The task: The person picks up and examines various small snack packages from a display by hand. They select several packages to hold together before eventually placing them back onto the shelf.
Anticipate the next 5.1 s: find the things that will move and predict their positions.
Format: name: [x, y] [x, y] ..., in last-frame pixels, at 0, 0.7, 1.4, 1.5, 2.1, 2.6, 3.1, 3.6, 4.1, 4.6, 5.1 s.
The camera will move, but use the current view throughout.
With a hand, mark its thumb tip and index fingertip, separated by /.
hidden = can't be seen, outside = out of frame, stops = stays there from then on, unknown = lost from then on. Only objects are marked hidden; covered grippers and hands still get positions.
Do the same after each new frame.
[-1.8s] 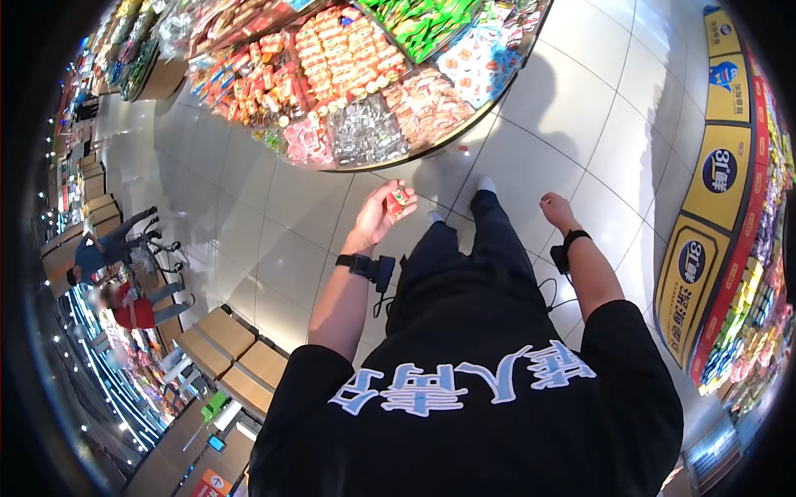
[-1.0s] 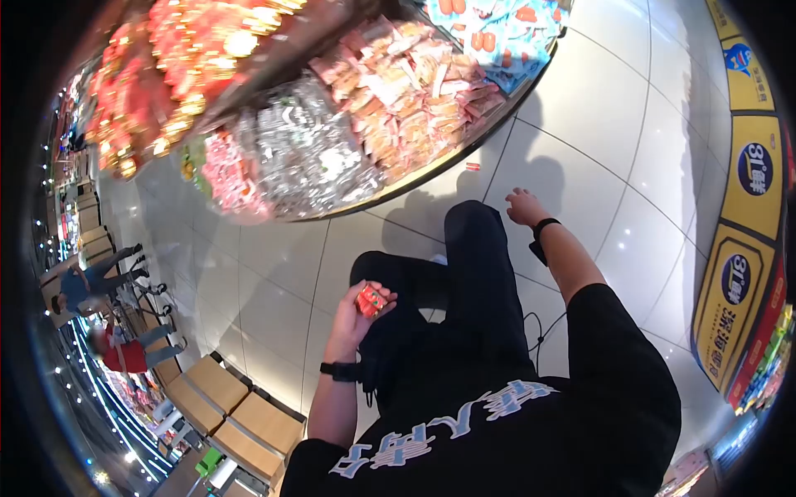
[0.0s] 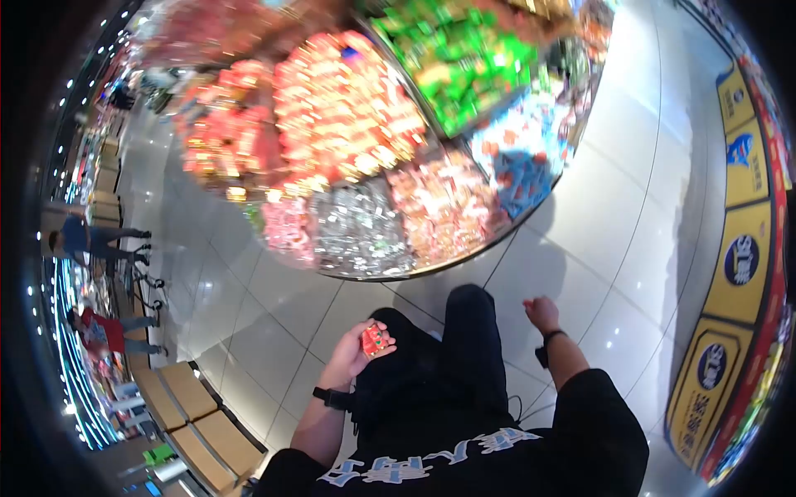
bunch of small red snack packets: [374, 339] [241, 320] [127, 177] [124, 170] [111, 144] [120, 132] [108, 143] [129, 143] [138, 146] [132, 146] [142, 141]
small red snack packet: [529, 303] [114, 285] [73, 129] [73, 123] [79, 88] [89, 76] [100, 82] [100, 92] [101, 113] [90, 121] [103, 87]
left hand: [369, 320]/[381, 328] [228, 274]/[261, 281] [129, 132]/[144, 122] [125, 130]/[141, 115] [107, 115]/[128, 91] [119, 103]/[133, 87] [105, 108]/[127, 87] [122, 121]/[144, 100] [131, 116]/[156, 99] [144, 118]/[168, 105] [134, 125]/[156, 101]
right hand: [527, 306]/[531, 306] [352, 260]/[368, 209] [140, 131]/[150, 104] [131, 125]/[140, 97] [126, 83]/[136, 65] [135, 62]/[148, 39] [138, 50]/[151, 47] [143, 60]/[154, 61] [144, 95]/[148, 84] [122, 162]/[118, 98] [156, 112]/[168, 52]

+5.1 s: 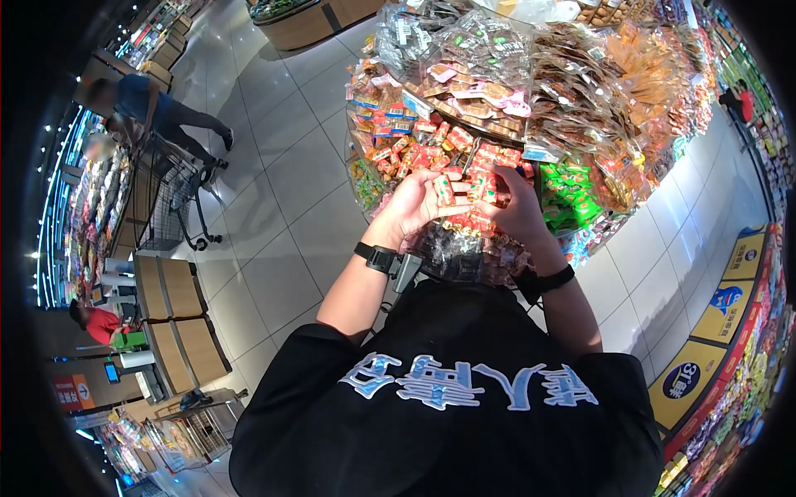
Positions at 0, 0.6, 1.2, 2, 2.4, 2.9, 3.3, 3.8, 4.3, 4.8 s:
bunch of small red snack packets: [443, 190] [437, 179] [444, 224] [438, 135] hidden hidden hidden hidden hidden hidden
small red snack packet: [484, 188] [480, 191] [452, 225] [443, 136] hidden hidden hidden hidden hidden hidden
left hand: [436, 171]/[461, 175] [427, 161]/[445, 160] [442, 191]/[460, 207] [398, 159]/[419, 175] [399, 163]/[415, 176] [410, 175]/[423, 186] [418, 187]/[429, 197] [428, 199]/[440, 209] [457, 218]/[469, 228] [472, 232]/[480, 239]
right hand: [480, 203]/[492, 169] [468, 208]/[483, 169] [442, 237]/[441, 206] [430, 139]/[451, 119] [444, 156]/[458, 136] [507, 206]/[511, 199] [486, 230]/[507, 208] [493, 225]/[506, 204] [498, 227]/[506, 203] [512, 210]/[514, 197]

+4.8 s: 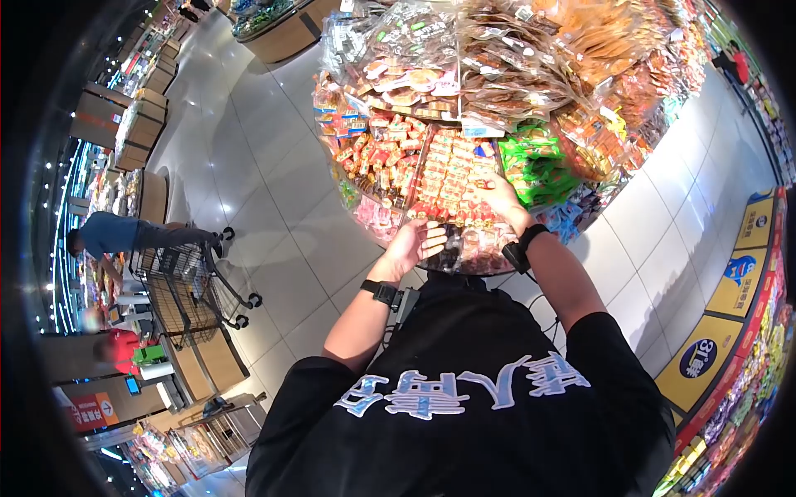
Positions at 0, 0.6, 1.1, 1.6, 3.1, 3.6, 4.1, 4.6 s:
handful of red snack packets: [481, 181] [481, 193] [446, 177] [431, 182] [444, 216] [436, 207] [441, 190] [439, 186]
small red snack packet: hidden hidden [496, 167] [485, 172] [473, 202] [470, 199] [463, 182] [477, 178]
left hand: [425, 218]/[437, 224] [455, 190]/[467, 190] [429, 175]/[433, 159] [417, 178]/[426, 157] [436, 192]/[459, 212] [424, 177]/[455, 192] [419, 163]/[454, 159] [417, 165]/[451, 162]
right hand: [471, 192]/[475, 179] [488, 174]/[481, 171] [499, 174]/[494, 168] [492, 177]/[486, 165] [472, 205]/[468, 197] [474, 196]/[473, 189] [447, 207]/[462, 190] [474, 180]/[478, 181]

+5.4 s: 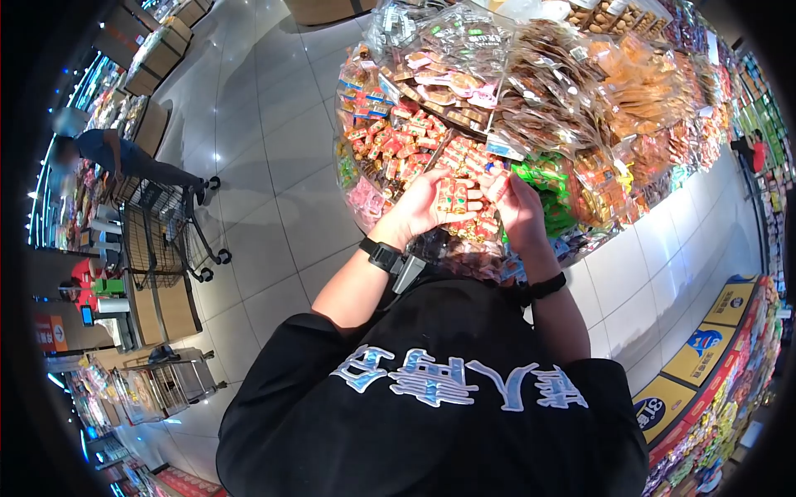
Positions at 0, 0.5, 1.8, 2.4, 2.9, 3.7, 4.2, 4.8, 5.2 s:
handful of red snack packets: [453, 195] [455, 197] [451, 204] [428, 212] [401, 210] [510, 204] [544, 173] hidden hidden
small red snack packet: [496, 186] [495, 190] [475, 204] [446, 210] [418, 208] hidden hidden hidden hidden
pair of red snack packets: hidden hidden hidden hidden [483, 209] [534, 276] [554, 300] [567, 229] [485, 199]
left hand: [448, 169]/[477, 181] [451, 170]/[482, 185] [449, 181]/[473, 191] [419, 191]/[439, 192] [395, 190]/[411, 192] [508, 180]/[521, 191] [522, 151]/[541, 158] [539, 212]/[544, 223] [460, 192]/[467, 188]
right hand: [514, 179]/[504, 184] [512, 179]/[490, 173] [489, 192]/[472, 189] [468, 224]/[477, 217] [466, 225]/[476, 221] [531, 279]/[535, 279] [553, 304]/[553, 305] [578, 236]/[566, 229] [508, 203]/[503, 189]

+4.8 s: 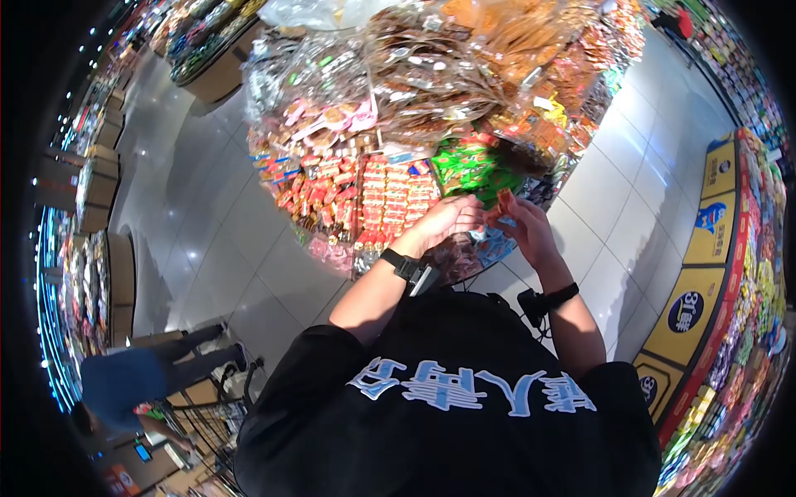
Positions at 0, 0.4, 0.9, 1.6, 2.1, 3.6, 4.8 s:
pair of red snack packets: [501, 203] [403, 216] [342, 218] [368, 211] [461, 198] [480, 200] [480, 151]
left hand: [469, 197]/[480, 205] [378, 221]/[384, 213] [323, 224]/[332, 219] [346, 217]/[363, 209] [439, 203]/[452, 194] [466, 207]/[476, 209] [451, 240]/[457, 237]
right hand: [513, 205]/[500, 202] [425, 210]/[417, 198] [397, 223]/[391, 212] [385, 234]/[387, 204] [488, 200]/[480, 185] [483, 214]/[476, 182] [476, 159]/[485, 144]

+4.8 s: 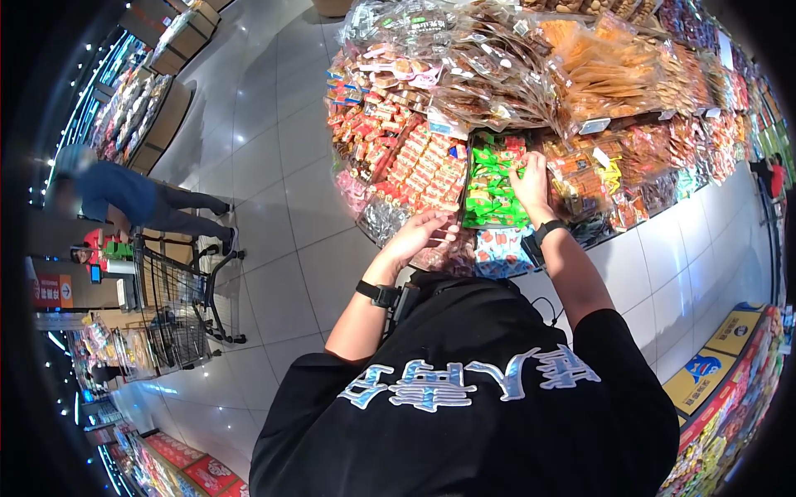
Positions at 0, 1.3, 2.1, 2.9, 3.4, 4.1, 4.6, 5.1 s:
bunch of red and gold snack packets: hidden hidden [434, 183] [412, 188] [429, 194] [428, 181] [433, 186] [437, 186]
left hand: [444, 217]/[453, 219] [365, 205]/[375, 208] [361, 191]/[369, 197] [407, 171]/[431, 176] [421, 175]/[441, 182] [416, 170]/[427, 168] [420, 170]/[429, 168] [425, 169]/[433, 170]
right hand: [512, 169]/[526, 160] [405, 220]/[405, 200] [437, 182]/[438, 176] [404, 199]/[408, 177] [422, 209]/[432, 178] [489, 161]/[455, 164] [496, 163]/[459, 166] [493, 173]/[470, 157]

